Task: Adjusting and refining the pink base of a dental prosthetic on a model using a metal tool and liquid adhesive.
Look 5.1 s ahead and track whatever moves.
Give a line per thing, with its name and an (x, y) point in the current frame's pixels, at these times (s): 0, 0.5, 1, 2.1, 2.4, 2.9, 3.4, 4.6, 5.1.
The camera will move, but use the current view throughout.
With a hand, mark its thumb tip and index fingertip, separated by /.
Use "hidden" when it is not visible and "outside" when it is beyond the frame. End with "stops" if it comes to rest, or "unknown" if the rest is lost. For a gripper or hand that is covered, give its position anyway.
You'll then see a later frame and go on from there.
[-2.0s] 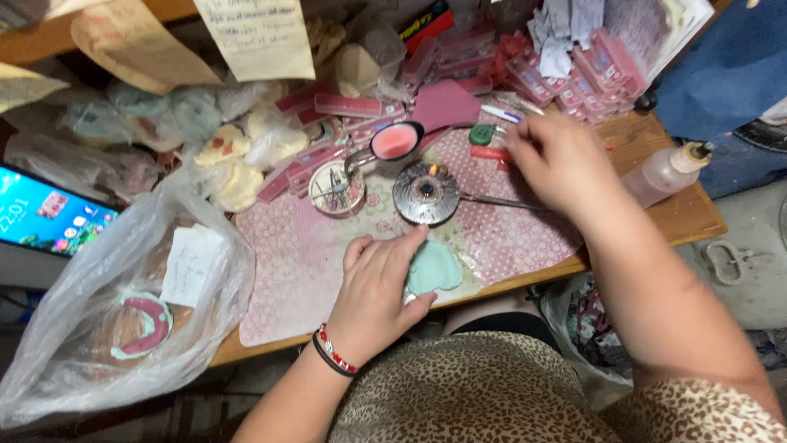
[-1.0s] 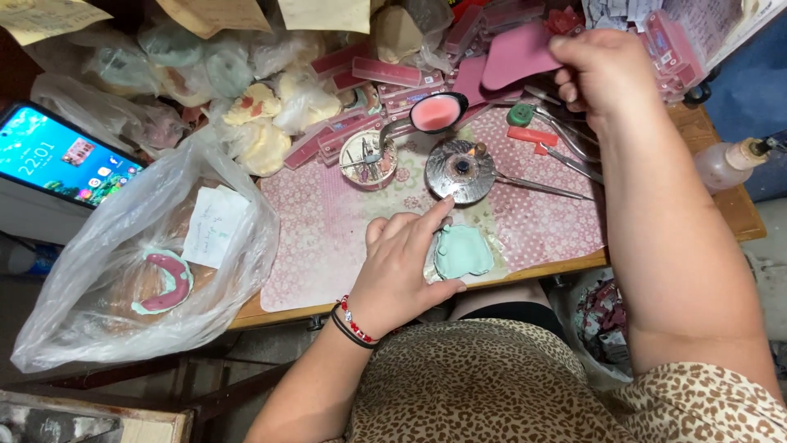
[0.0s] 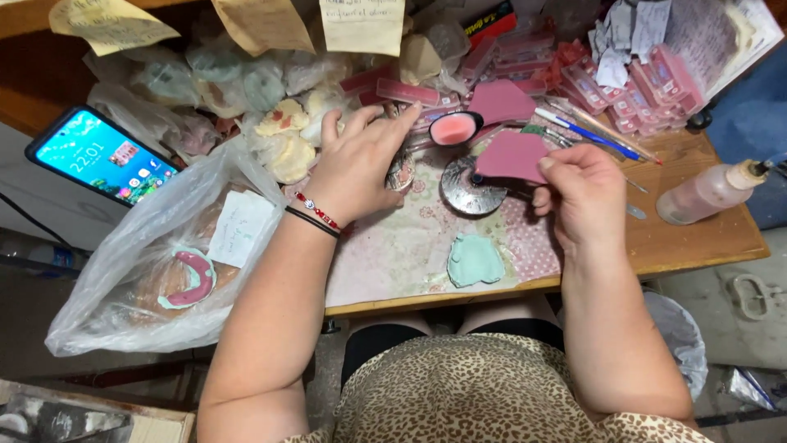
pink wax base plate: (512, 156) (477, 181) (509, 159) (474, 187) (458, 179) (469, 188) (486, 205) (482, 188) (506, 167)
left hand: (398, 203)/(414, 106) (423, 170)/(421, 108) (449, 188)/(432, 204) (448, 192)/(448, 210) (427, 186)/(431, 203) (438, 192)/(441, 209) (458, 189)/(453, 192) (437, 175)/(424, 177) (435, 173)/(421, 171)
right hand: (544, 162)/(552, 157) (506, 189)/(513, 185) (536, 169)/(545, 166) (507, 192)/(516, 184) (542, 166)/(550, 168) (538, 170)/(546, 173) (520, 198)/(521, 178) (515, 188)/(536, 182) (543, 172)/(562, 170)

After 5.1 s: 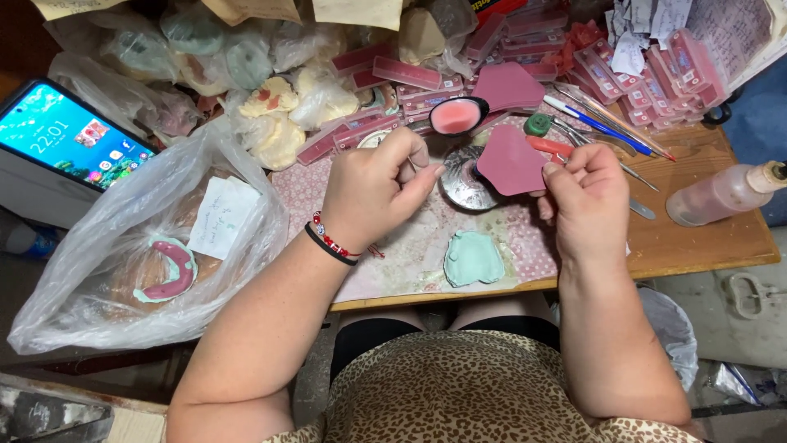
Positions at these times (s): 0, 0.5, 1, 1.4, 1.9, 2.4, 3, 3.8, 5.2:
pink wax base plate: (510, 161) (471, 218) (452, 184) (457, 187) (475, 183) (476, 188) (514, 154) (468, 182) (481, 192)
left hand: (434, 167)/(418, 165) (445, 196)/(448, 212) (425, 171)/(428, 192) (429, 173)/(432, 192) (443, 185)/(438, 182) (435, 174)/(408, 167) (432, 170)/(407, 161) (436, 187)/(438, 208) (441, 193)/(441, 180)
right hand: (549, 167)/(569, 166) (505, 199)/(529, 192) (526, 179)/(548, 177) (524, 180)/(547, 179) (517, 195)/(528, 183) (516, 197)/(541, 186) (551, 171)/(574, 173) (509, 193)/(534, 188) (520, 189)/(536, 178)

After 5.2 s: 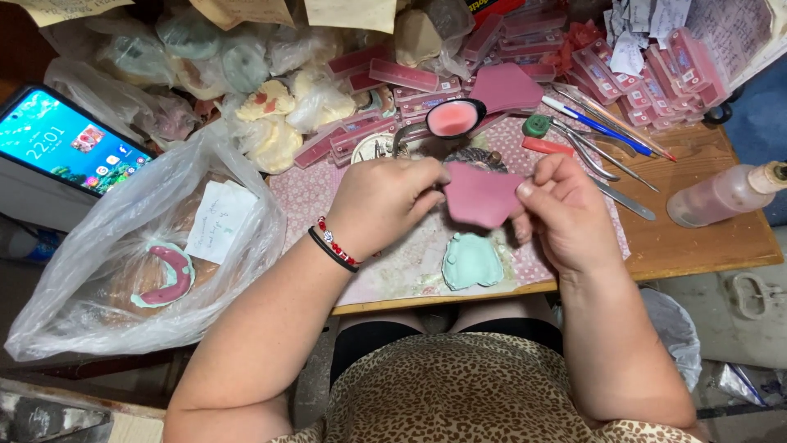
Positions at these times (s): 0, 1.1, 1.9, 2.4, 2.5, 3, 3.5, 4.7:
pink wax base plate: (481, 194) (492, 181) (455, 187) (444, 185) (454, 202) (468, 202) (480, 186) (506, 159)
left hand: (440, 196)/(440, 183) (429, 174)/(413, 167) (420, 175)/(429, 189) (410, 166)/(419, 183) (421, 184)/(431, 203) (430, 188)/(438, 201) (449, 191)/(443, 195) (430, 170)/(405, 179)
right hand: (520, 192)/(537, 181) (531, 183)/(554, 178) (515, 187)/(535, 182) (523, 184)/(543, 178) (521, 184)/(541, 179) (526, 182)/(546, 180) (522, 195)/(531, 184) (543, 172)/(565, 170)

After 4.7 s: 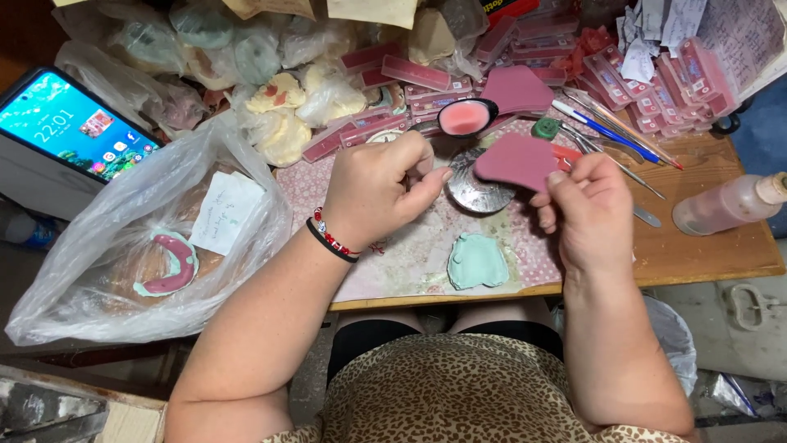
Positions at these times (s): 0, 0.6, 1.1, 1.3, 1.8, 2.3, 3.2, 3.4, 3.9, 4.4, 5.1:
pink wax base plate: (516, 161) (487, 182) (466, 177) (465, 178) (494, 194) (520, 165) (496, 179) (485, 184) (495, 169) (488, 162) (503, 184)
left hand: (444, 168)/(418, 176) (455, 184)/(452, 208) (439, 180)/(443, 196) (440, 182)/(443, 198) (459, 191)/(456, 188) (450, 184)/(442, 177) (447, 171)/(442, 157) (449, 166)/(450, 136) (456, 177)/(461, 173) (455, 163)/(443, 175) (470, 188)/(449, 192)
right hand: (554, 175)/(575, 174) (522, 195)/(548, 188) (546, 178)/(568, 179) (548, 177)/(569, 178) (548, 183)/(538, 181) (559, 171)/(583, 167) (535, 183)/(560, 177) (524, 189)/(545, 165) (539, 169)/(542, 172) (537, 169)/(533, 169) (559, 194)/(554, 195)

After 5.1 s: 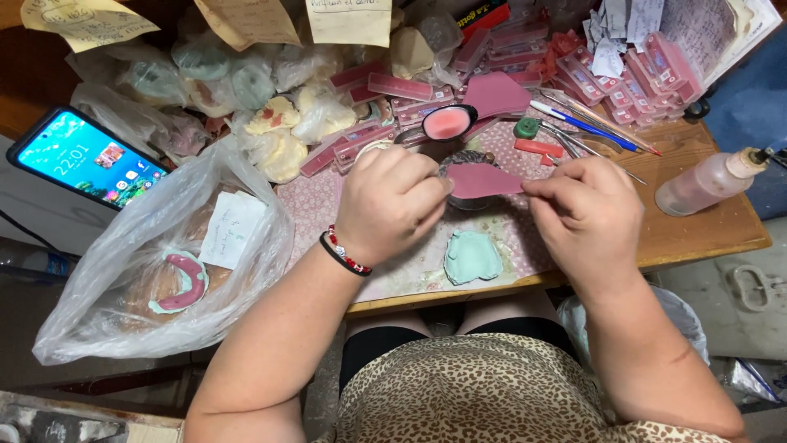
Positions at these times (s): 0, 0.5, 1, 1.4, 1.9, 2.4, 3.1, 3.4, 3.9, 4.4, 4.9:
pink wax base plate: (483, 181) (482, 163) (458, 168) (470, 183) (459, 178) (473, 168) (473, 164) (458, 163) (463, 181) (457, 184) (470, 167)
left hand: (451, 186)/(433, 192) (446, 170)/(435, 180) (430, 170)/(414, 172) (432, 173)/(429, 156) (425, 174)/(424, 153) (439, 173)/(446, 168) (441, 172)/(429, 176) (425, 167)/(415, 170) (428, 165)/(429, 149) (426, 171)/(426, 146) (433, 168)/(448, 156)
right hand: (538, 187)/(532, 188) (531, 164)/(529, 170) (498, 181)/(497, 185) (510, 178)/(512, 164) (497, 166)/(519, 153) (507, 170)/(511, 160) (520, 172)/(517, 172) (499, 178)/(497, 176) (502, 172)/(514, 152) (493, 171)/(523, 153) (499, 172)/(503, 162)

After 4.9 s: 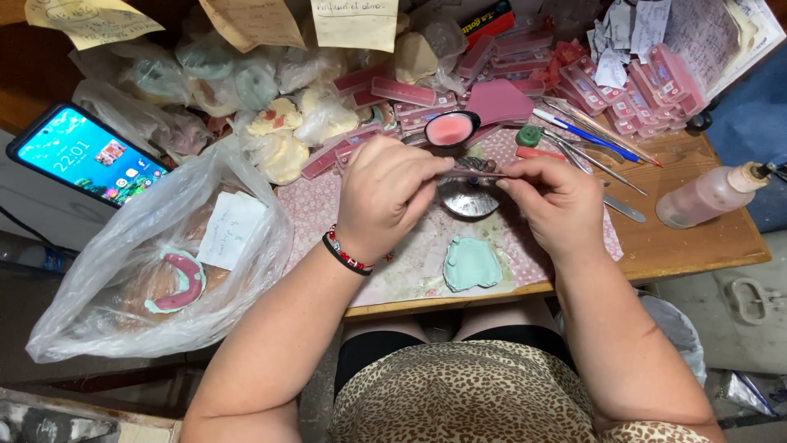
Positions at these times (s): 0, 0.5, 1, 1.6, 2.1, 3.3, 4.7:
pink wax base plate: (473, 174) (486, 180) (464, 172) (463, 188) (458, 187) (487, 173) (481, 252)
left hand: (437, 173)/(452, 162) (450, 186)/(447, 185) (428, 172)/(425, 171) (431, 170)/(427, 158) (431, 170)/(429, 150) (446, 180)/(441, 182) (459, 280)/(452, 285)
right hand: (502, 179)/(507, 169) (522, 174)/(532, 167) (503, 182)/(505, 177) (499, 180)/(522, 164) (492, 179)/(523, 170) (527, 168)/(531, 169) (520, 250)/(516, 266)

